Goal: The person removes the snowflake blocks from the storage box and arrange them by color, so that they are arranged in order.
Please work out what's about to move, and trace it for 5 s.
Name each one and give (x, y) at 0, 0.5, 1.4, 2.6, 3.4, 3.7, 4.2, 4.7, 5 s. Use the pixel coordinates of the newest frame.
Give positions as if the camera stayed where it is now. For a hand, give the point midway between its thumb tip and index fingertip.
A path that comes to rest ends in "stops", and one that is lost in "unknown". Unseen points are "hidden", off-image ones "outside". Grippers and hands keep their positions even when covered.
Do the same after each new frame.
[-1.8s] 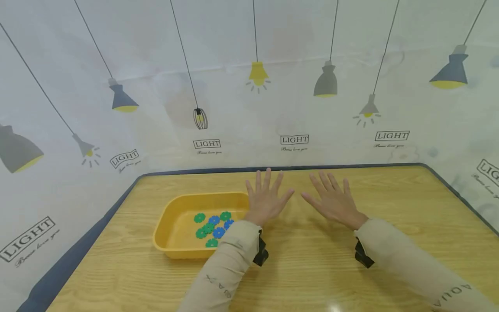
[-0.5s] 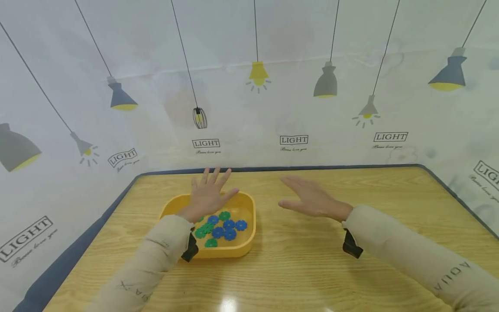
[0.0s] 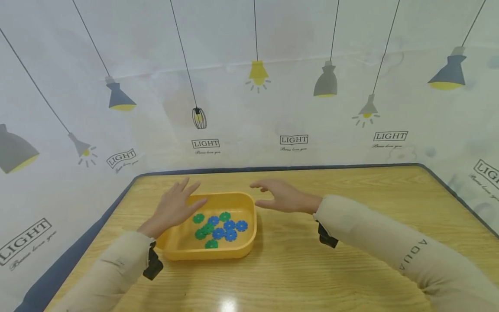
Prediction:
green snowflake block: (225, 217) (225, 217) (225, 217) (221, 220) (220, 222) (219, 222) (223, 219) (254, 203) (270, 203)
left hand: (205, 189) (180, 189) (175, 199) stops
right hand: (253, 193) (232, 197) (218, 202) (220, 215) (221, 220) (222, 216) (226, 212) (254, 198) (269, 196)

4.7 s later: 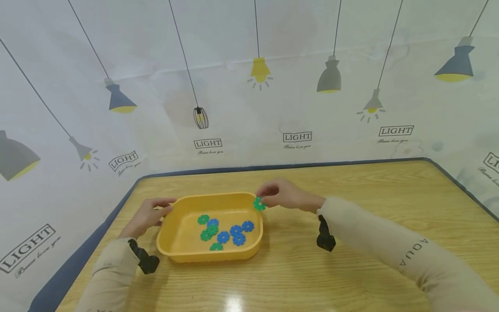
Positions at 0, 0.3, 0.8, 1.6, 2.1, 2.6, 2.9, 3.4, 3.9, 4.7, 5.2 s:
green snowflake block: (260, 204) (275, 202) (277, 212) stops
right hand: (259, 198) (274, 196) (276, 204) (274, 206) (274, 206) (274, 205) (277, 205) (274, 207) (252, 208) (215, 209) (214, 217)

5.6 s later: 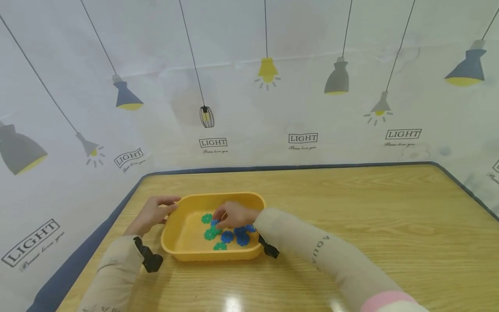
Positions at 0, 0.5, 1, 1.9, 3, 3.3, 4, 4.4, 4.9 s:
green snowflake block: (215, 231) (216, 229) (218, 231) (230, 227) (286, 206) (294, 206) (294, 212) stops
right hand: (217, 221) (217, 225) (218, 228) (231, 220) (284, 200) (294, 200) (292, 205) stops

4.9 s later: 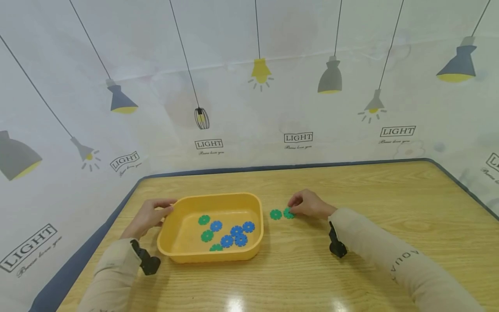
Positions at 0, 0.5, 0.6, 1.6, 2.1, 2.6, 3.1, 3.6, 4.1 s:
green snowflake block: (204, 220) (204, 220) (204, 220) (204, 220) (204, 220) (203, 222) (202, 223) (199, 230) (200, 230)
right hand: (289, 206) (291, 201) (290, 197) (210, 182) (201, 201) (199, 213) (201, 220) (203, 224) (204, 225)

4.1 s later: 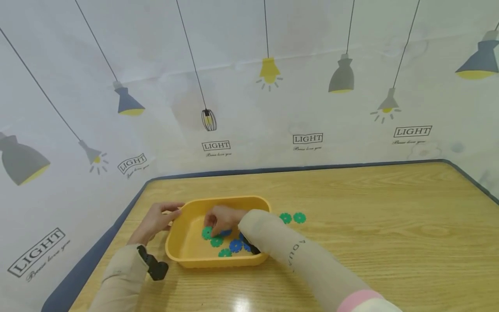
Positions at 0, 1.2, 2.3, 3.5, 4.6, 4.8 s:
green snowflake block: (207, 233) (216, 211) (305, 217) (314, 218) stops
right hand: (212, 228) (217, 204) (303, 209) (311, 210) (313, 207) (305, 205)

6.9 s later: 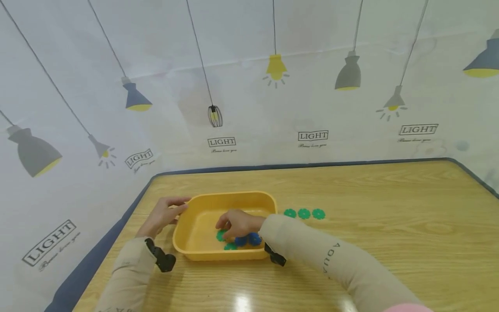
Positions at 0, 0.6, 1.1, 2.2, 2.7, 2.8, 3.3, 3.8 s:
green snowflake block: (222, 235) (223, 240) (226, 243) (259, 222) (301, 203) (309, 198) (336, 200) (335, 211)
right hand: (222, 230) (224, 236) (227, 235) (259, 215) (300, 196) (307, 191) (333, 193) (330, 203)

